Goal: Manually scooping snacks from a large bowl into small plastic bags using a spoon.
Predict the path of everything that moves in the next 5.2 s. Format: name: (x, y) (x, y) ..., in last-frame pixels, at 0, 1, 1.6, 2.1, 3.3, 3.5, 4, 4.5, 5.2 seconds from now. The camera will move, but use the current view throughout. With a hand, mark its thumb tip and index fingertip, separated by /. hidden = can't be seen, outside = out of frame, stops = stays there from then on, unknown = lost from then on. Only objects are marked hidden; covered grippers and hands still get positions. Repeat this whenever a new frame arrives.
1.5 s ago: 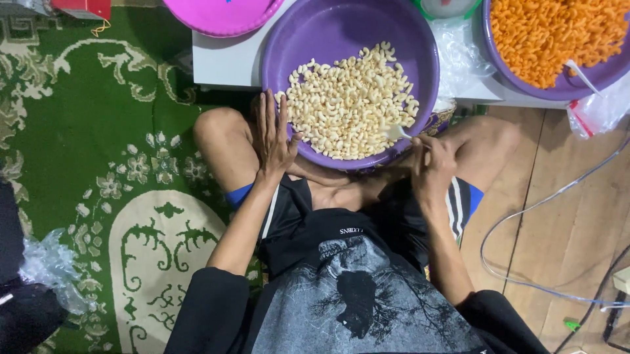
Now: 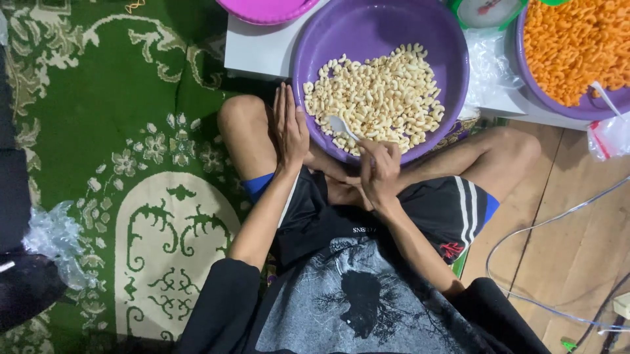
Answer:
white plastic spoon: (348, 131) (388, 120) (393, 139) (400, 130) (446, 130) (429, 137) (422, 149) (444, 105) (417, 116)
left hand: (300, 108)/(292, 88) (300, 114)/(292, 93) (326, 135)/(307, 106) (327, 139)/(309, 110) (322, 143)/(305, 110) stops
right hand: (361, 146)/(357, 141) (396, 149)/(393, 137) (404, 159)/(400, 145) (407, 147)/(404, 137) (446, 156)/(444, 142) (429, 156)/(426, 147) (426, 164)/(427, 156) (452, 132)/(452, 118) (420, 143)/(419, 128)

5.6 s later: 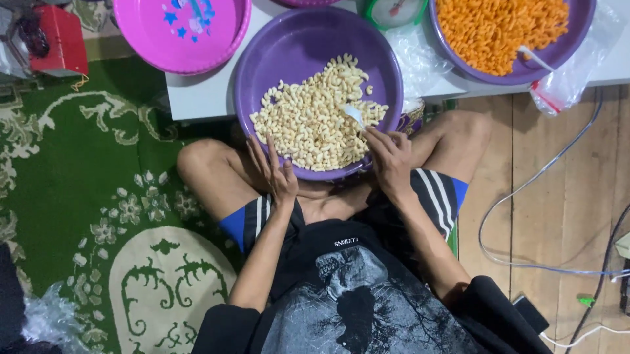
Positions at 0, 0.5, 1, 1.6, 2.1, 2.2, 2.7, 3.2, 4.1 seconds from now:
white plastic spoon: (359, 120) (381, 49) (375, 84) (362, 37) (373, 90) (373, 94) (372, 74) (362, 80) (368, 83)
left hand: (290, 162)/(270, 135) (277, 139)/(253, 114) (279, 143)/(253, 113) (282, 146)/(257, 113) (286, 151)/(258, 113) (287, 152)/(258, 113) (285, 155)/(257, 116) stops
right hand: (368, 141)/(362, 131) (397, 58)/(396, 51) (398, 89)/(392, 82) (382, 39)/(381, 33) (396, 86)/(387, 83) (400, 96)/(391, 91) (394, 78)/(388, 71) (385, 74)/(376, 70) (396, 85)/(385, 80)

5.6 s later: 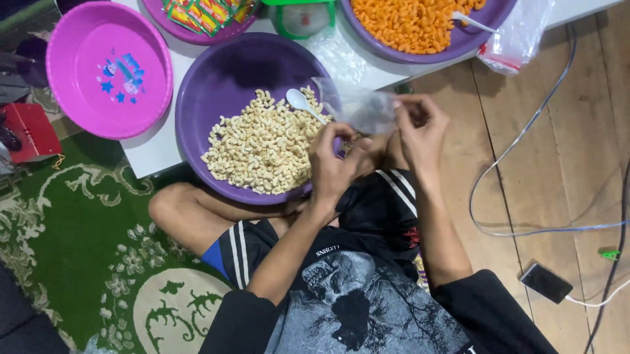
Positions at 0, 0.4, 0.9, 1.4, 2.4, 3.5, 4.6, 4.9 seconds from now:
small clear plastic bag: (356, 108) (358, 131) (339, 146) (335, 153) (332, 153) (341, 169) (322, 152) (317, 159)
left hand: (371, 139)/(353, 135) (346, 148)/(344, 148) (330, 166)/(328, 165) (333, 155)/(327, 144) (314, 163)/(311, 153) (316, 161)/(317, 156) (343, 183)/(317, 161) (316, 172)/(317, 168)
right hand: (395, 107)/(397, 100) (383, 136)/(388, 130) (344, 163)/(355, 149) (357, 161)/(345, 155) (346, 158)/(355, 155) (360, 161)/(362, 137) (345, 154)/(348, 153) (333, 172)/(333, 156)

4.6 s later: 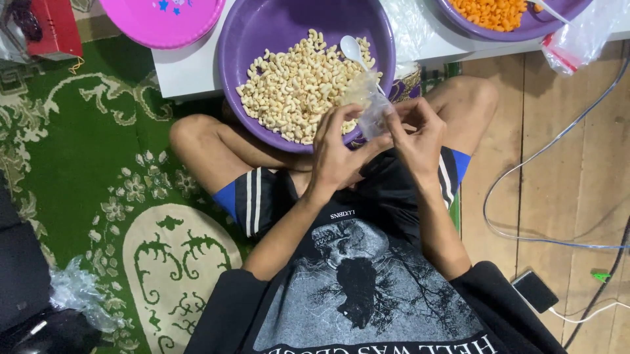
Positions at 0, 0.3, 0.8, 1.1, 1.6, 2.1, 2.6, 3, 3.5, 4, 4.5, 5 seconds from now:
small clear plastic bag: (367, 103) (362, 107) (373, 103) (365, 116) (367, 116) (365, 109) (353, 118) (358, 122) (363, 122) (362, 117) (364, 115) (362, 121)
left hand: (384, 137)/(360, 111) (356, 124)/(359, 118) (354, 133)/(355, 129) (355, 129)/(359, 126) (345, 119)/(350, 119) (349, 132)/(340, 120) (346, 128)/(348, 125) (348, 127)/(348, 124) (341, 129)/(341, 129) (351, 125)/(359, 110) (347, 125)/(355, 108) (343, 127)/(351, 113)
right hand: (390, 111)/(392, 110) (377, 124)/(383, 105) (389, 117)/(392, 117) (392, 122)/(396, 115) (396, 121)/(395, 118) (369, 126)/(380, 135) (380, 118)/(382, 118) (377, 121)/(379, 117) (387, 123)/(388, 124) (377, 132)/(373, 113) (376, 129)/(370, 123) (367, 145)/(374, 134)

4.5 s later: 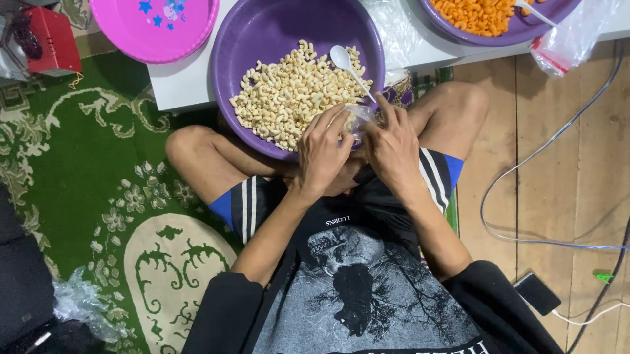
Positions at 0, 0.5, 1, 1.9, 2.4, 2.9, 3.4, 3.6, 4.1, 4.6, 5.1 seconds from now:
small clear plastic bag: (357, 120) (355, 126) (357, 142) (355, 148) (355, 149) (355, 142) (352, 137) (356, 130) (377, 113) (369, 111) (367, 114)
left hand: (341, 130)/(348, 113) (336, 132)/(345, 118) (345, 156)/(343, 154) (338, 160)/(337, 158) (337, 163)/(339, 160) (346, 161)/(344, 151) (342, 149)/(336, 118) (312, 121)/(317, 104) (349, 136)/(348, 124) (338, 135)/(338, 133) (339, 130)/(339, 129)
right hand: (369, 133)/(364, 127) (361, 150)/(367, 138) (367, 152)/(370, 141) (365, 165)/(359, 150) (365, 152)/(371, 160) (368, 158)/(364, 141) (372, 155)/(367, 130) (389, 146)/(380, 122) (408, 119)/(389, 112) (411, 117)/(387, 118) (378, 134)/(379, 128)

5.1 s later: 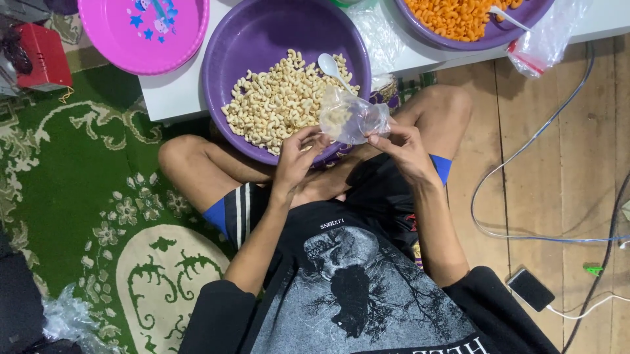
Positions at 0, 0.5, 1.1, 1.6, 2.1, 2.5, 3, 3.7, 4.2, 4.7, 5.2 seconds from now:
small clear plastic bag: (353, 117) (350, 122) (350, 124) (346, 125) (346, 130) (356, 126) (353, 123) (346, 123) (335, 125) (333, 123) (342, 121)
left hand: (327, 134)/(328, 134) (336, 135)/(334, 136) (336, 143)/(336, 131) (326, 142)/(330, 138) (322, 142)/(326, 138) (336, 141)/(325, 123) (334, 142)/(335, 132) (331, 139)/(331, 123) (334, 139)/(335, 123) (331, 139)/(332, 123) (337, 143)/(323, 113)
right hand: (365, 136)/(365, 130) (363, 143)/(363, 135) (366, 143)/(369, 139) (394, 120)/(367, 132) (373, 141)/(346, 131) (339, 172)/(360, 143) (359, 163)/(371, 144) (350, 157)/(347, 134) (350, 155)/(340, 145) (339, 152)/(338, 147) (352, 145)/(348, 140)

